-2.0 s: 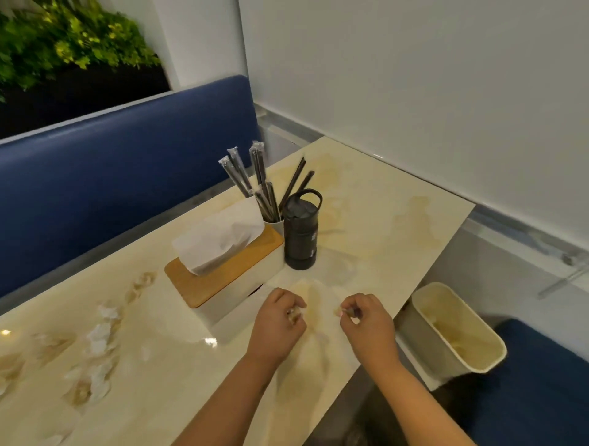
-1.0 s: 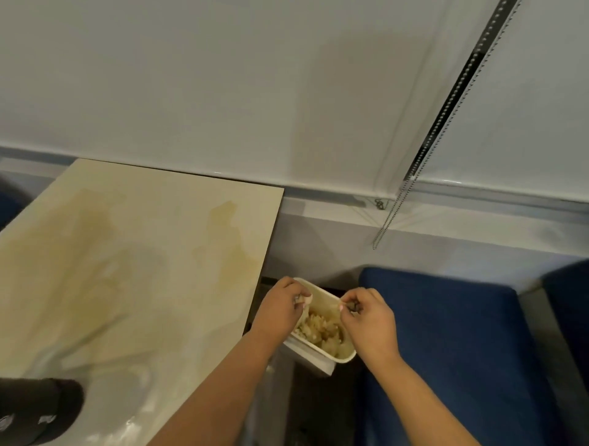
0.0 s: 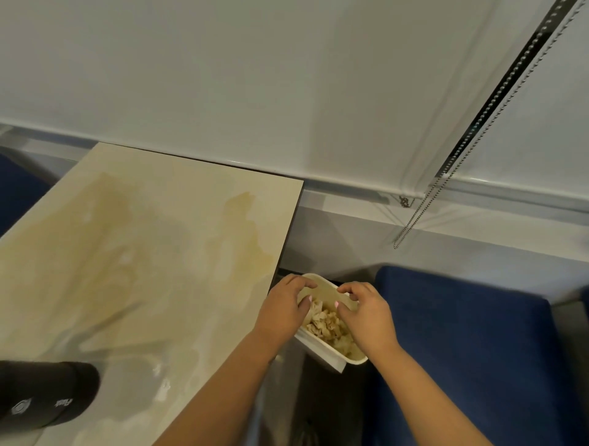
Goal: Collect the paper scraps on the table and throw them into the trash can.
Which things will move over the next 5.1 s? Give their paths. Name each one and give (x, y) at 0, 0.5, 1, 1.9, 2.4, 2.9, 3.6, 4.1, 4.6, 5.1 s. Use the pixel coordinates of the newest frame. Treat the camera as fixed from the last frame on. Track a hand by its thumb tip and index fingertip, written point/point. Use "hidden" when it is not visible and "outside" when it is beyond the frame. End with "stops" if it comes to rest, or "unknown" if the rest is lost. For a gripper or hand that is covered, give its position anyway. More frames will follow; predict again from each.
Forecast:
left hand: (310, 295)/(316, 282) (257, 300)/(263, 285) (102, 425)/(109, 399) outside outside outside outside outside outside outside
right hand: (336, 301)/(336, 288) (284, 302)/(280, 286) (138, 418)/(131, 399) outside outside outside outside outside outside outside

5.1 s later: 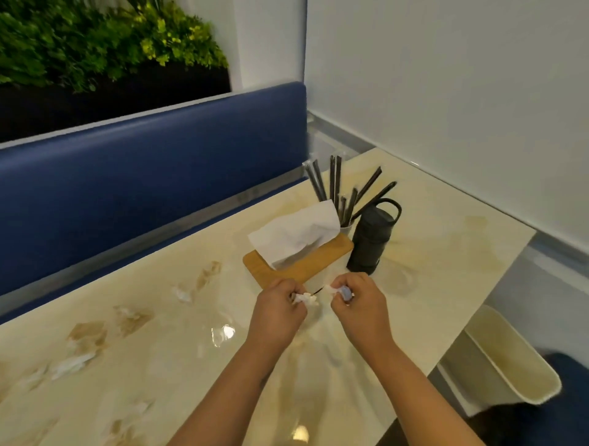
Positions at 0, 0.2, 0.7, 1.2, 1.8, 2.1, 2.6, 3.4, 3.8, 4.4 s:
stained white tissue scrap: (305, 299) (354, 291) (491, 281) outside (569, 319) (541, 322) hidden hidden hidden hidden
white crumpled tissue scrap: (343, 292) (389, 293) (512, 293) outside outside outside (547, 339) (524, 342) hidden hidden
left hand: (301, 303)/(306, 296) (348, 294)/(351, 288) (465, 287)/(472, 283) (555, 314)/(567, 310) (546, 322)/(555, 320) (523, 326)/(535, 321) (511, 313)/(528, 316) (513, 325)/(531, 327) (533, 321)/(545, 318) (545, 293)/(554, 284)
right hand: (338, 298)/(332, 290) (385, 295)/(379, 287) (509, 297)/(505, 286) outside outside outside (560, 333)/(557, 325) (568, 354)/(568, 348) (571, 334)/(572, 327) (566, 304)/(567, 290)

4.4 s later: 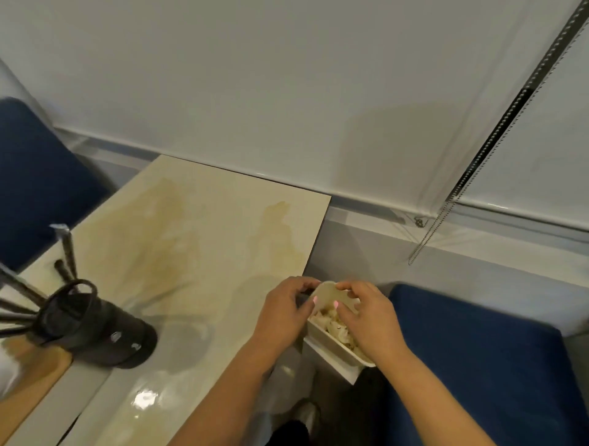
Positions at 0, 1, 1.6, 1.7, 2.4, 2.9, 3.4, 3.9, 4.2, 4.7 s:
small white paper scrap: hidden outside outside outside outside outside outside outside outside (211, 365)
small twisted brown paper scrap: outside outside outside outside outside outside outside outside outside (255, 357)
left hand: (316, 298)/(321, 284) outside outside outside outside outside outside outside outside (213, 360)/(219, 354)
right hand: (335, 303)/(332, 286) outside outside outside outside outside outside outside outside (243, 361)/(230, 360)

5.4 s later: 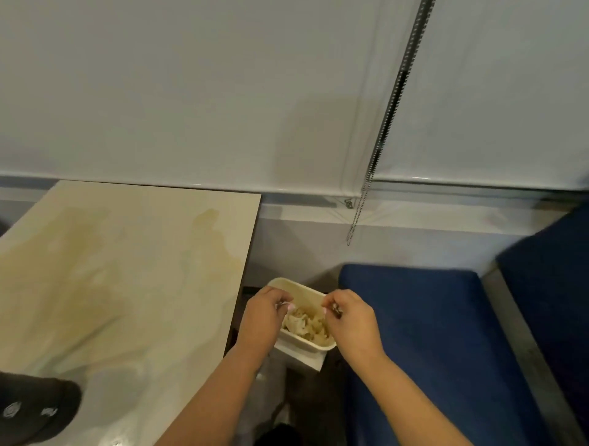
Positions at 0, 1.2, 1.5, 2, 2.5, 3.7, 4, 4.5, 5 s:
left hand: (289, 305)/(291, 298) (280, 297)/(289, 291) (287, 293)/(292, 285) (275, 277)/(278, 264) (198, 313)/(199, 294) unknown
right hand: (330, 310)/(321, 308) (311, 302)/(306, 295) (308, 298)/(306, 286) (294, 281)/(289, 266) (221, 314)/(215, 293) unknown

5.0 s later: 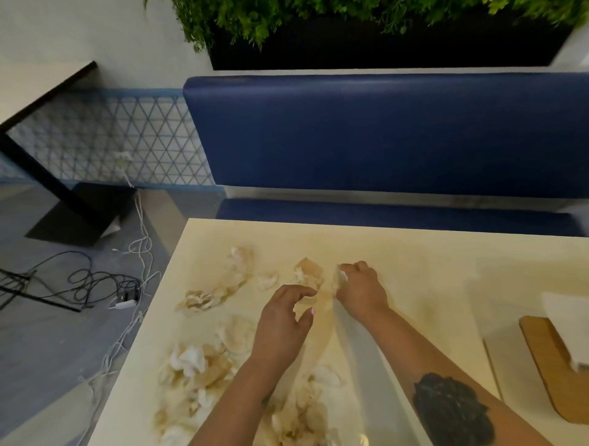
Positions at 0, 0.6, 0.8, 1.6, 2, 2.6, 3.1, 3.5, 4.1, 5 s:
brown crumpled paper scrap: (341, 278) (355, 283) (367, 289) (399, 310) (477, 354) outside outside hidden hidden outside
brown and white crumpled tissue: (308, 273) (311, 276) (314, 274) (351, 289) (414, 315) outside outside outside outside hidden
left hand: (310, 307)/(317, 292) (312, 291)/(312, 261) (313, 295)/(316, 269) (342, 294)/(351, 284) (409, 325)/(420, 316) outside outside unknown
right hand: (345, 288)/(340, 265) (357, 286)/(349, 282) (368, 291)/(361, 288) (397, 313)/(389, 308) (472, 355)/(466, 353) outside unknown

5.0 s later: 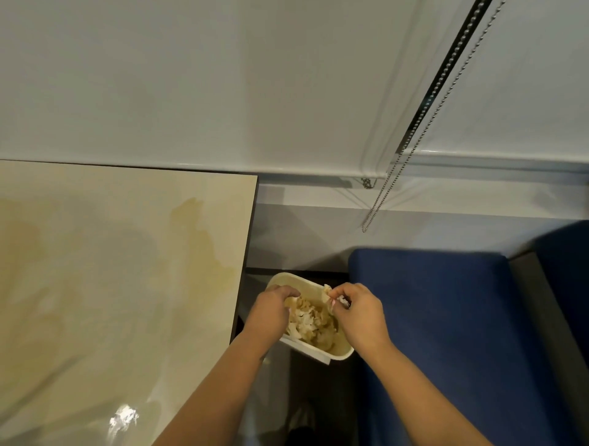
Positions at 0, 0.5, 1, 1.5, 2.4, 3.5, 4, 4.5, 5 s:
left hand: (287, 305)/(299, 290) (295, 306)/(301, 290) (303, 302)/(308, 283) (269, 392)/(270, 356) unknown
right hand: (335, 299)/(329, 295) (326, 308)/(323, 298) (335, 306)/(328, 293) (314, 396)/(302, 379) unknown

